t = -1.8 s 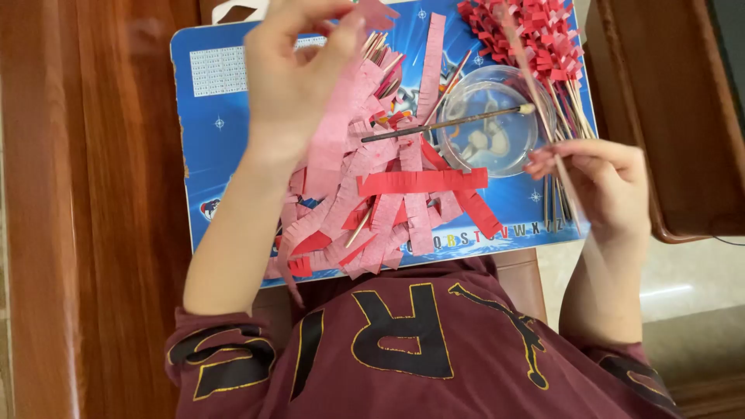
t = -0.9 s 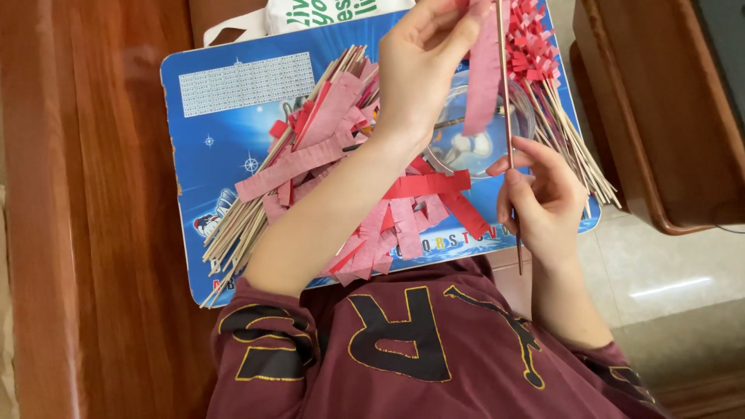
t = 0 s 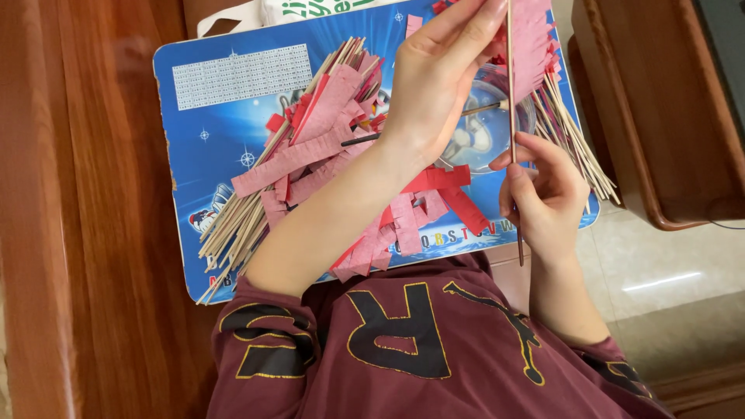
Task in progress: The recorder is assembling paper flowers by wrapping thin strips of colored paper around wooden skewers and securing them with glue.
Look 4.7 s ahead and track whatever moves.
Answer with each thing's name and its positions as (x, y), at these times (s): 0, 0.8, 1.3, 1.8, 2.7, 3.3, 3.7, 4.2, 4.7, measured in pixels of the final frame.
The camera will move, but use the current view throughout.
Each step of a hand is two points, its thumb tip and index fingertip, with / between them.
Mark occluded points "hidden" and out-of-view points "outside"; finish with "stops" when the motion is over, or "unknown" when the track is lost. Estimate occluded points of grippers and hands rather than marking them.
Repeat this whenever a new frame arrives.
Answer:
wooden skewer with a red side: (512, 123) (512, 124) (513, 124) (516, 135) (503, 132) stops
fringed red and pink paper strip: (529, 44) (527, 38) (520, 32) (531, 56) (523, 90) (511, 105) stops
left hand: (483, 17)/(499, 0) (485, 30)/(495, 0) (488, 35)/(494, 0) (490, 47)/(505, 19) (486, 47)/(495, 28) (476, 39)/(489, 21) (477, 39)/(490, 22) (480, 50)/(495, 37) (489, 41)/(492, 25)
right hand: (512, 170)/(518, 135) (512, 176)/(519, 143) (515, 172)/(522, 140) (520, 187)/(524, 156) (506, 179)/(511, 152) (504, 178)/(500, 152) (509, 183)/(500, 158) (505, 183)/(502, 157) (498, 170)/(499, 145)

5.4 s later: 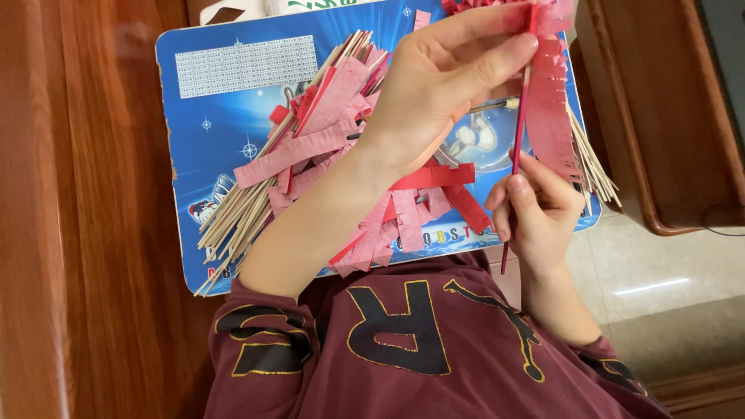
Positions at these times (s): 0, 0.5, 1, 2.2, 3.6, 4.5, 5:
wooden skewer with a red side: (519, 135) (513, 140) (507, 136) (496, 132) (485, 130) (493, 129) (495, 128)
fringed red and pink paper strip: (547, 99) (534, 105) (529, 108) (510, 91) (503, 96) (514, 93) (510, 99)
left hand: (511, 48)/(528, 21) (507, 50)/(534, 55) (513, 49)/(529, 39) (493, 54)/(515, 58) (480, 70)/(493, 50) (483, 74)/(491, 55) (487, 79)/(502, 64)
right hand: (520, 182)/(519, 151) (514, 186)/(501, 157) (511, 176)/(487, 159) (500, 189)/(479, 190) (487, 175)/(473, 172) (489, 176)/(478, 167) (493, 176)/(476, 171)

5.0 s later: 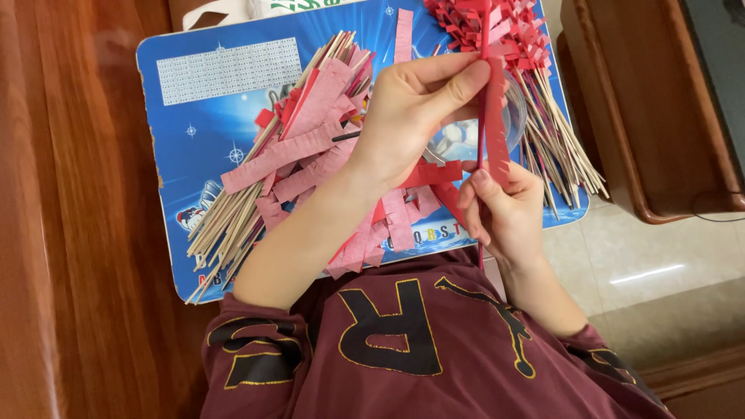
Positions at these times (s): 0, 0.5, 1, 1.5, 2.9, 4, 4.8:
wooden skewer with a red side: (482, 123) (488, 124) (461, 113) (469, 121) (474, 113) (437, 110) (443, 102)
fringed red and pink paper strip: (496, 93) (500, 97) (479, 73) (482, 80) (484, 78) (440, 80) (443, 73)
left hand: (472, 74)/(488, 59) (476, 83)/(502, 65) (459, 71)/(473, 52) (459, 76)/(481, 71) (468, 88)/(480, 75) (432, 83)/(441, 78) (429, 71)/(440, 62)
right hand: (483, 172)/(465, 167) (494, 178)/(472, 179) (463, 181)/(453, 175) (476, 181)/(456, 181) (483, 171)/(457, 167) (549, 107)/(508, 103) (499, 135)/(479, 123)

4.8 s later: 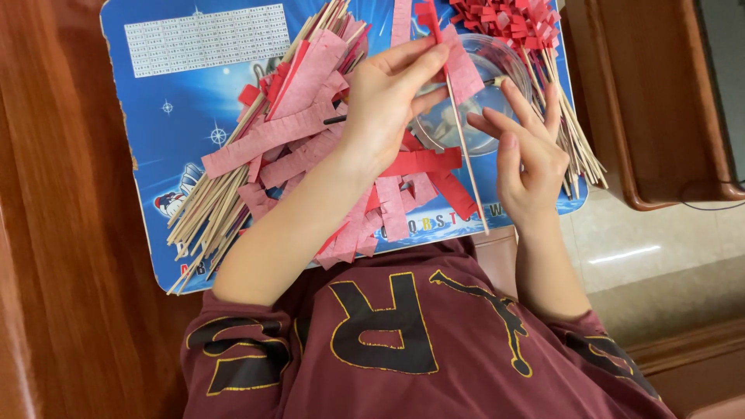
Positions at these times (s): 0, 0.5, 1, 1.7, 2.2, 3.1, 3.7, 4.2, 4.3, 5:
wooden skewer with a red side: (449, 87) (459, 79) (477, 65) (485, 70) (488, 74) (495, 83) (489, 85) (488, 82) (490, 81) (461, 57)
fringed red and pink paper strip: (452, 56) (458, 46) (474, 46) (485, 44) (495, 38) (511, 40) (499, 41) (500, 42) (503, 42) (462, 25)
left hand: (437, 53)/(448, 43) (442, 48)/(459, 43) (474, 85)/(487, 65) (484, 100)/(497, 86) (482, 94)/(493, 80) (493, 111)/(495, 107) (499, 119)/(483, 109) (499, 119)/(477, 107) (500, 118)/(478, 104) (482, 92)/(462, 83)
right hand: (508, 126)/(487, 112) (470, 133)/(473, 115) (490, 135)/(484, 120) (501, 125)/(486, 114) (547, 116)/(528, 81) (563, 128)/(526, 92) (572, 121)/(519, 96) (568, 132)/(518, 98) (575, 128)/(521, 98) (500, 117)/(490, 103)

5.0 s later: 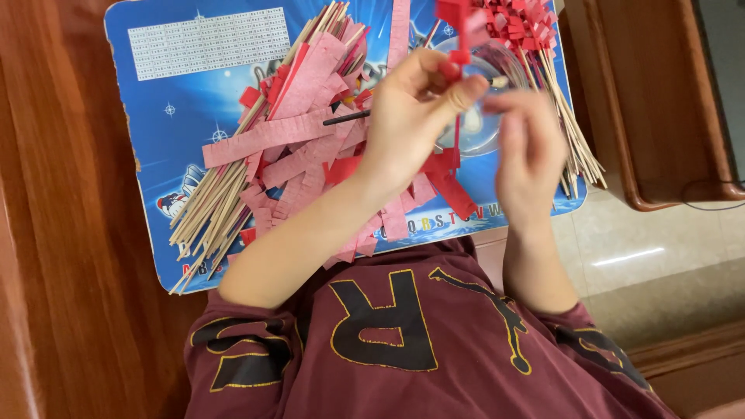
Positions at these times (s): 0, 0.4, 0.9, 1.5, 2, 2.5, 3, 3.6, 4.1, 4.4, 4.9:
wooden skewer with a red side: (461, 56) (465, 39) (456, 24) (442, 26) (441, 28) (460, 53) (463, 77) (461, 75) (456, 78) (450, 79) (472, 80)
fringed red and pink paper strip: (461, 23) (463, 16) (452, 9) (440, 14) (441, 20) (460, 36) (455, 37) (448, 33) (437, 29) (435, 30) (457, 30)
left hand: (482, 91)/(462, 82) (461, 72)/(453, 58) outside outside (423, 2)/outside (452, 28)/(455, 11) (446, 48)/(462, 24) (455, 45)/(452, 41) (454, 43)/(441, 38) (455, 41)/(437, 44) outside
right hand: (500, 116)/(490, 102) (460, 129)/(466, 114) (466, 121)/(470, 108) (458, 125)/(466, 110) (460, 136)/(448, 125) (469, 109)/(495, 62) (481, 116)/(490, 71) (480, 120)/(489, 77) (474, 119)/(475, 89) (463, 125)/(464, 94) (493, 122)/(498, 90)

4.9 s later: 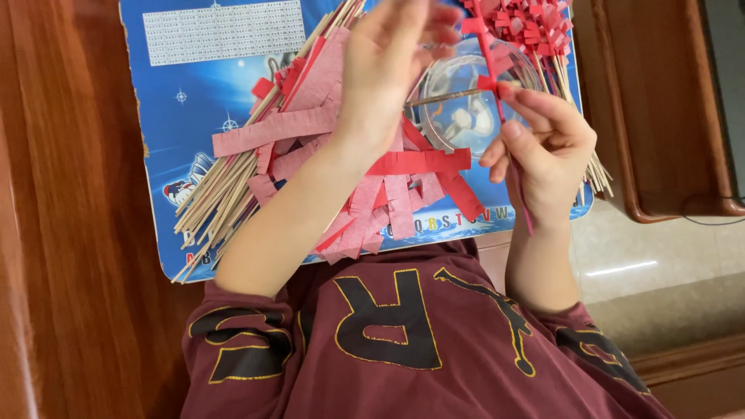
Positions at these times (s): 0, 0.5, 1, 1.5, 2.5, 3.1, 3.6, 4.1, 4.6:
wooden skewer with a red side: (494, 84) (495, 97) (495, 79) (461, 50) (493, 57) (484, 64) (486, 64) (494, 75) (580, 65)
fringed red and pink paper strip: (482, 33) (480, 41) (488, 30) (451, 19) (487, 16) (479, 21) (484, 25) (492, 40) (577, 27)
right hand: (511, 126)/(519, 95) (510, 137)/(520, 107) (503, 126)/(517, 100) (467, 137)/(497, 96) (497, 137)/(491, 116) (489, 138)/(488, 116) (477, 137)/(489, 122) (507, 141)/(476, 142) (586, 114)/(589, 103)

